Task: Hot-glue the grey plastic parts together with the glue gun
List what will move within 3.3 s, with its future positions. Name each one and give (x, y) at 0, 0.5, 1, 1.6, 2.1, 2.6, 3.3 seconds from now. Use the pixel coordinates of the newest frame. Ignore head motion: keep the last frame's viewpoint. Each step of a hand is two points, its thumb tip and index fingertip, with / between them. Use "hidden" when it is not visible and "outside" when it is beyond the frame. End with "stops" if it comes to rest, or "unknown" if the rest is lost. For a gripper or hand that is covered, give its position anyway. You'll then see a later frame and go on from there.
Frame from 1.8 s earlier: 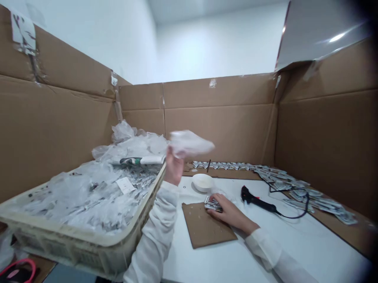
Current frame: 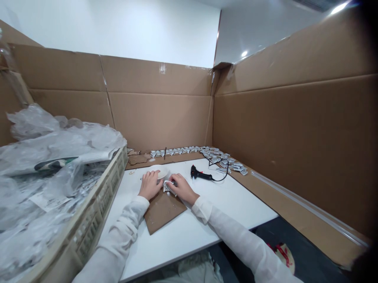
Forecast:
clear plastic bag: (165, 178) (166, 177) (166, 177) (167, 178) (167, 178) (167, 178) (175, 180)
grey plastic part: (170, 186) (170, 185) (169, 185) (178, 176) stops
left hand: (161, 179)/(161, 173) (162, 179)/(162, 178) (162, 178)/(163, 180) (159, 177)/(160, 179) (161, 180)/(162, 179) (163, 179)/(163, 180) (177, 182)/(174, 185)
right hand: (167, 182)/(170, 185) (166, 184)/(169, 186) (167, 183)/(170, 184) (178, 168)/(178, 174) (177, 169)/(178, 173) (176, 171)/(176, 173) (180, 167)/(175, 173)

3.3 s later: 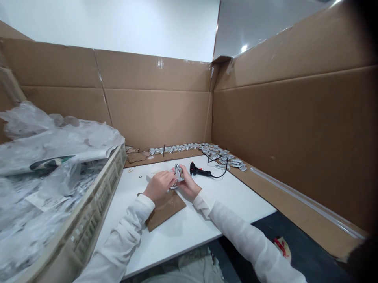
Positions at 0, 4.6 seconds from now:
left hand: (176, 179)/(173, 182) (145, 155)/(167, 158)

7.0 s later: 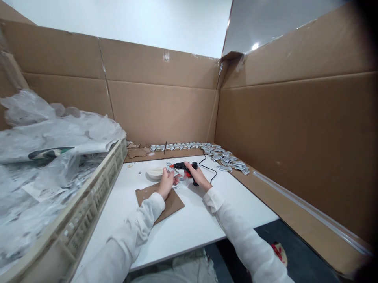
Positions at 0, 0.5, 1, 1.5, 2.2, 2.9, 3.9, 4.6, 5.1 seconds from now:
right hand: (185, 161)/(185, 175) (185, 162)/(187, 176) (185, 161)/(187, 174) (185, 162)/(189, 175) (193, 158)/(186, 171) (188, 162)/(188, 176) (188, 161)/(190, 175) (187, 162)/(191, 175) (191, 159)/(192, 172)

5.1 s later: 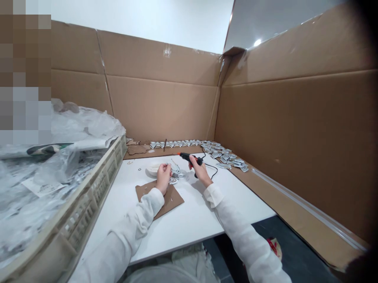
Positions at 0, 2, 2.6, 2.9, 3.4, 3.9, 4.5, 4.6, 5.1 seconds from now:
black hot glue gun: (191, 160) (214, 154) (170, 170) (170, 176) (185, 162) (186, 160) (189, 160) (188, 159) (183, 165)
grey plastic part: (173, 181) (173, 181) (173, 181) (173, 181) (175, 175) (178, 173) (171, 168) (168, 167) (165, 167)
left hand: (171, 164)/(169, 167) (162, 168)/(160, 171) (158, 159)/(157, 161) (152, 159)/(148, 160) (166, 165)/(165, 166) (172, 170)/(172, 171) (171, 164)/(169, 164) (167, 163)/(166, 162) (168, 165)/(163, 160)
right hand: (191, 156)/(191, 169) (208, 151)/(210, 151) (169, 178)/(171, 175) (169, 186)/(173, 180) (178, 168)/(180, 168) (177, 167)/(181, 168) (182, 161)/(181, 167) (185, 159)/(182, 169) (181, 163)/(178, 175)

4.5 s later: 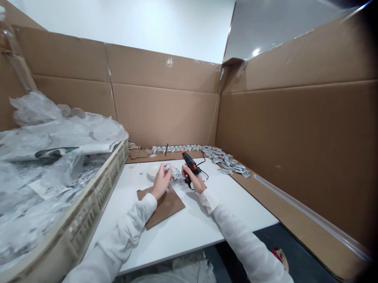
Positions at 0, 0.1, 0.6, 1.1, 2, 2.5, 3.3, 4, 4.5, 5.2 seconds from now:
black hot glue gun: (191, 164) (189, 164) (185, 170) (185, 170) (185, 170) (186, 167) (192, 164) (185, 168) stops
grey plastic part: (174, 172) (171, 171) (168, 171) (168, 171) (169, 171) (171, 171) (178, 179) (167, 167) stops
left hand: (173, 168)/(170, 168) (169, 167)/(167, 167) (170, 169)/(165, 164) (171, 169)/(167, 164) (172, 169)/(167, 164) (175, 170)/(167, 162) (170, 169)/(177, 175) (161, 163)/(169, 162) stops
right hand: (184, 165)/(183, 172) (186, 164)/(183, 173) (183, 167)/(180, 180) (183, 167)/(183, 181) (183, 167)/(185, 180) (180, 170)/(179, 174) (183, 167)/(185, 171) (184, 167)/(181, 179) (183, 167)/(184, 179) (183, 167)/(185, 180)

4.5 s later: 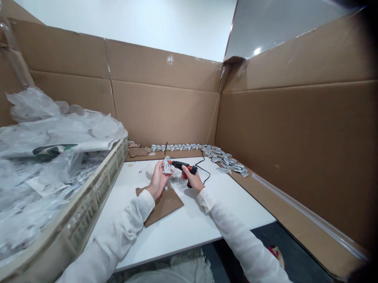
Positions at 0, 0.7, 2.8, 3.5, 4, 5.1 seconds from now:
black hot glue gun: (184, 167) (184, 168) (223, 162) (192, 161) (196, 162) (192, 164)
clear plastic bag: (177, 178) (177, 178) (181, 178) (177, 169) (81, 101) hidden
left hand: (162, 162)/(169, 161) (161, 162)/(168, 161) (170, 180)/(177, 176) (176, 168)/(174, 171) (78, 117)/(85, 114) (157, 137)/(160, 142)
right hand: (182, 165)/(183, 178) (182, 166)/(184, 179) (210, 161)/(211, 162) (184, 161)/(184, 164) (188, 162)/(188, 165) (184, 164)/(185, 166)

